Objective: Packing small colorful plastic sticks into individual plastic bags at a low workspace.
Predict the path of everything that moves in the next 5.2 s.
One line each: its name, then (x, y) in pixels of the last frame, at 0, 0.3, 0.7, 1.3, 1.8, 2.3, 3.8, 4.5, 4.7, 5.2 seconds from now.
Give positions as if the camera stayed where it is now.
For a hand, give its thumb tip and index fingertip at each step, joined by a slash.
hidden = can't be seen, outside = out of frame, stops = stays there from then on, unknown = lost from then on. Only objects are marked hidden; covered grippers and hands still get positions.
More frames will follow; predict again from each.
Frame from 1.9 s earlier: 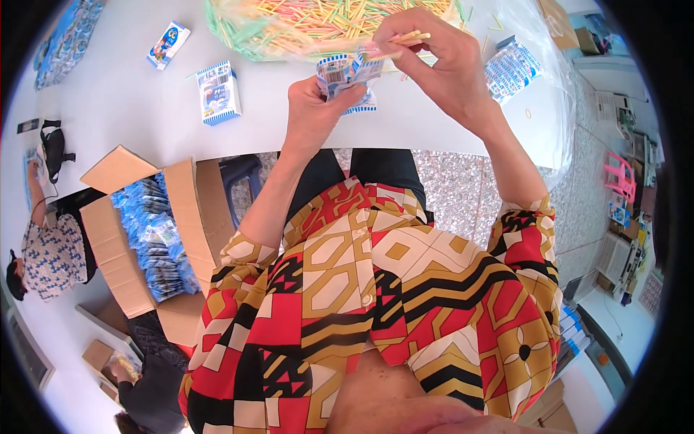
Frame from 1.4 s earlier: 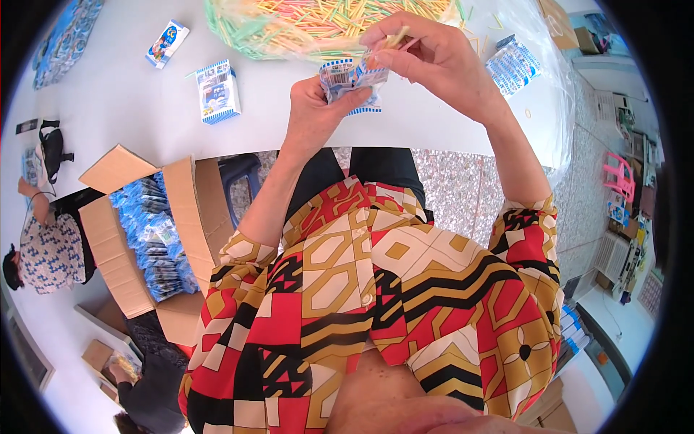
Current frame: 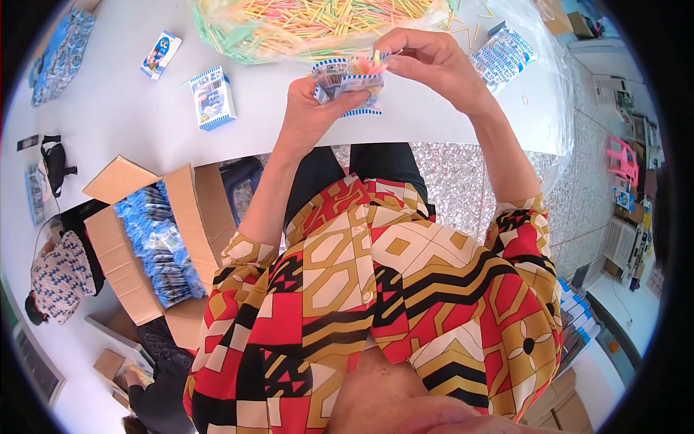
blue and white plastic bag: (365, 82) (412, 68) (459, 81) (458, 85) (457, 92) stops
blue and white plastic bag: (332, 79) (322, 79) (324, 83) (343, 91) (350, 116) (323, 86) (326, 83) (340, 80) stops
bunch of colorful sticks: (369, 65) (409, 74) (456, 82) (458, 84) (460, 87) (460, 87) (460, 87) hidden hidden hidden
bunch of colorful sticks: hidden hidden hidden hidden hidden hidden (417, 0) (377, 39) (369, 43) (346, 59)
left hand: (360, 93)/(362, 80) (344, 82)/(353, 82) (333, 75)/(343, 72) (358, 92)/(351, 96) (357, 114)/(357, 111) (339, 96)/(343, 93) (335, 95)/(339, 82) (346, 89)/(338, 93) stops
right hand: (389, 63)/(375, 58) (443, 51)/(435, 40) (480, 76)/(479, 70) (403, 87)/(401, 65) (366, 104)/(355, 98) (383, 25)/(377, 12) (402, 7)/(402, 10) (377, 29)/(370, 30) (362, 44)/(355, 40) (371, 46)/(356, 34)

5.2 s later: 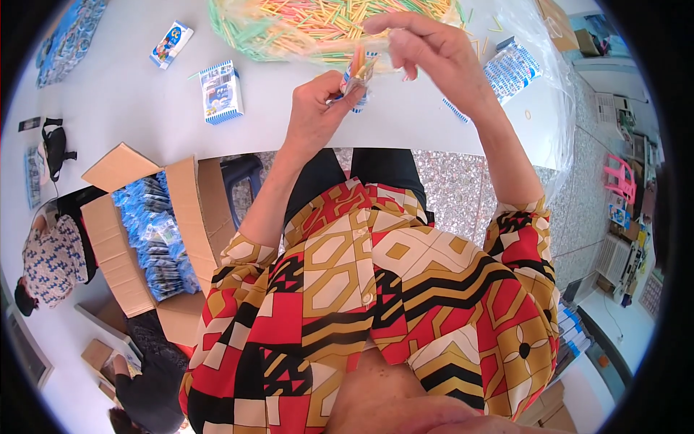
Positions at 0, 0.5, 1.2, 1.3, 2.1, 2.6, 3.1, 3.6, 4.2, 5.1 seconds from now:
blue and white plastic bag: (356, 82) (357, 84) (365, 87) (363, 88) (382, 77) (451, 105) (469, 98) (486, 93) (480, 95) (474, 93)
bunch of colorful sticks: (359, 63) (358, 65) (370, 68) (373, 69) (380, 82) (448, 111) (466, 103) (482, 97) (478, 98) (475, 95)
left hand: (358, 92)/(350, 97) (355, 93)/(350, 96) (362, 96)/(355, 98) (362, 96)/(355, 98) (358, 85)/(360, 77) (432, 105)/(428, 104) (441, 108)/(441, 74) (463, 103)/(465, 66) (456, 104)/(457, 69) (225, 87)/(203, 94)
right hand: (387, 51)/(373, 38) (412, 73)/(404, 67) (402, 36)/(395, 25) (402, 64)/(396, 57) (408, 78)/(406, 67) (462, 99)/(461, 94) (478, 100)/(482, 96) (489, 93)/(498, 86) (475, 107)/(502, 97) (400, 104)/(397, 95)

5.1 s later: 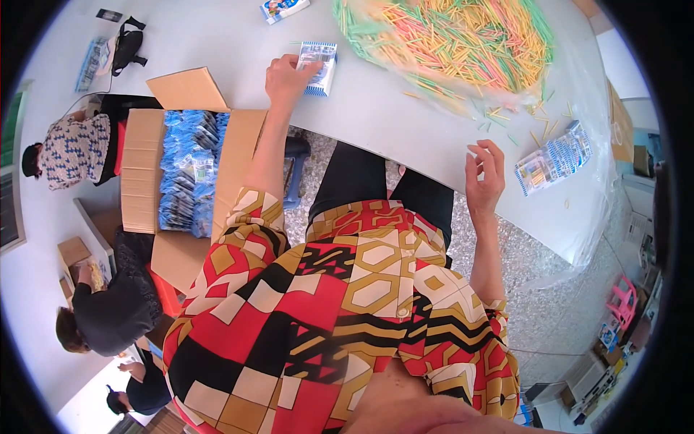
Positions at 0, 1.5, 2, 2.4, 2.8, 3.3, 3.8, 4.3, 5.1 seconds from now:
stack of blue and white plastic bags: (317, 67) (427, 109) (423, 107) (433, 123) (435, 124) (430, 118) (427, 119) (426, 116) (432, 115)
left hand: (319, 66)/(294, 62) (429, 93)/(445, 95) (429, 100)/(436, 99) (439, 118)/(442, 114) (439, 126)/(451, 123) (441, 130)/(441, 114) (438, 140)/(439, 117) (442, 139)/(440, 117) (441, 139)/(442, 125)
right hand: (471, 157)/(472, 148) (431, 124)/(426, 129) (447, 127)/(448, 122) (447, 114)/(445, 108) (451, 115)/(447, 101) (451, 125)/(450, 116) (465, 124)/(463, 114) (467, 138)/(470, 122) (464, 140)/(464, 133)

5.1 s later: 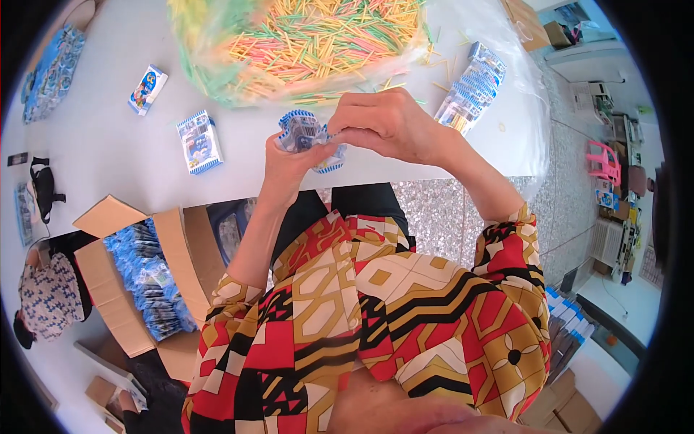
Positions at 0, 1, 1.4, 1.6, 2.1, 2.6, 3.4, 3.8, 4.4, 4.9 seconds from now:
stack of blue and white plastic bags: (303, 133) (292, 127) (290, 127) (289, 128) (289, 126) (305, 131) (310, 131) (320, 134) (317, 126) (314, 123)
blue and white plastic bag: (331, 150) (327, 132) (325, 132) (324, 131) (330, 134) (345, 146) (347, 150) (354, 152) (361, 142) (356, 143)
bunch of colorful sticks: hidden hidden hidden (387, 31) (406, 80) (411, 93) (392, 141) (380, 116) (392, 109) (369, 117)
left hand: (329, 146)/(324, 132) (326, 135)/(316, 117) unknown
right hand: (345, 139)/(341, 133) (368, 40)/(385, 34) (371, 33)/(382, 34) (378, 32)/(388, 33) (395, 83)/(398, 86) (397, 82)/(397, 79) (370, 129)/(367, 123) (368, 123)/(368, 117) (372, 102)/(386, 102) (368, 105)/(362, 86)

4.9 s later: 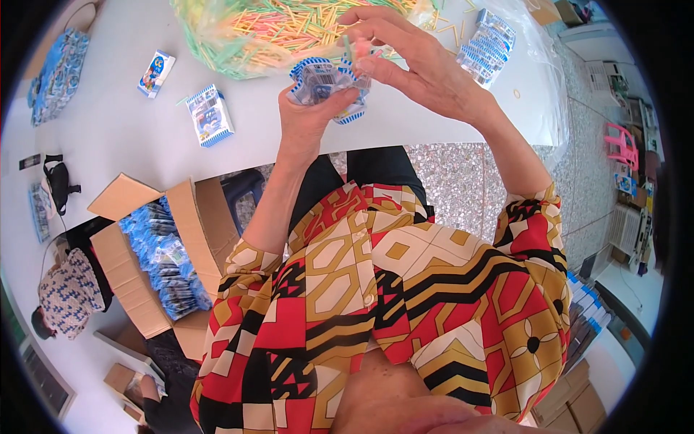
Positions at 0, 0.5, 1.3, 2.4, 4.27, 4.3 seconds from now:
stack of blue and white plastic bags: (318, 84) (321, 82) (316, 96) (323, 98) (311, 103) (310, 103)
blue and white plastic bag: (355, 89) (360, 84) (458, 88) stops
bunch of colorful sticks: (359, 54) (364, 64) (453, 90) (459, 91) stops
left hand: (353, 93)/(344, 76) (354, 92)/(350, 77) (328, 84)/(330, 78) (333, 86)/(346, 72) (336, 111)/(328, 87) (335, 110)/(326, 86)
right hand: (363, 52)/(357, 37) (383, 63)/(368, 58) (473, 80)/(473, 77) (349, 108)/(340, 110) (346, 86)/(339, 64) (346, 87)/(340, 63)

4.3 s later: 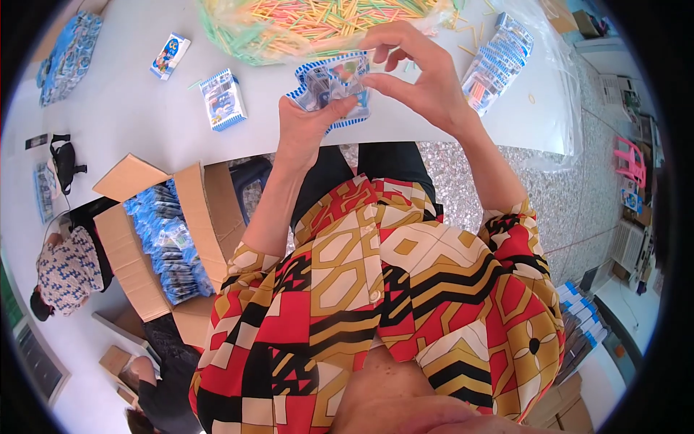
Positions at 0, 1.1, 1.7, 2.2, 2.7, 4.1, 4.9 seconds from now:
stack of blue and white plastic bags: (329, 91) (319, 89) (329, 89) (328, 91) (339, 82) (341, 48) (337, 52)
bunch of colorful sticks: hidden hidden hidden outside outside (343, 54) hidden
left hand: (353, 101)/(346, 76) (340, 98)/(328, 76) (350, 98)/(339, 75) (350, 100)/(339, 76) (355, 94)/(347, 75) (358, 54)/(353, 44) (353, 57)/(349, 50)
right hand: (367, 78)/(363, 53) (384, 1)/outside (378, 2)/outside outside outside (373, 11)/(366, 1) (400, 11)/(391, 2)

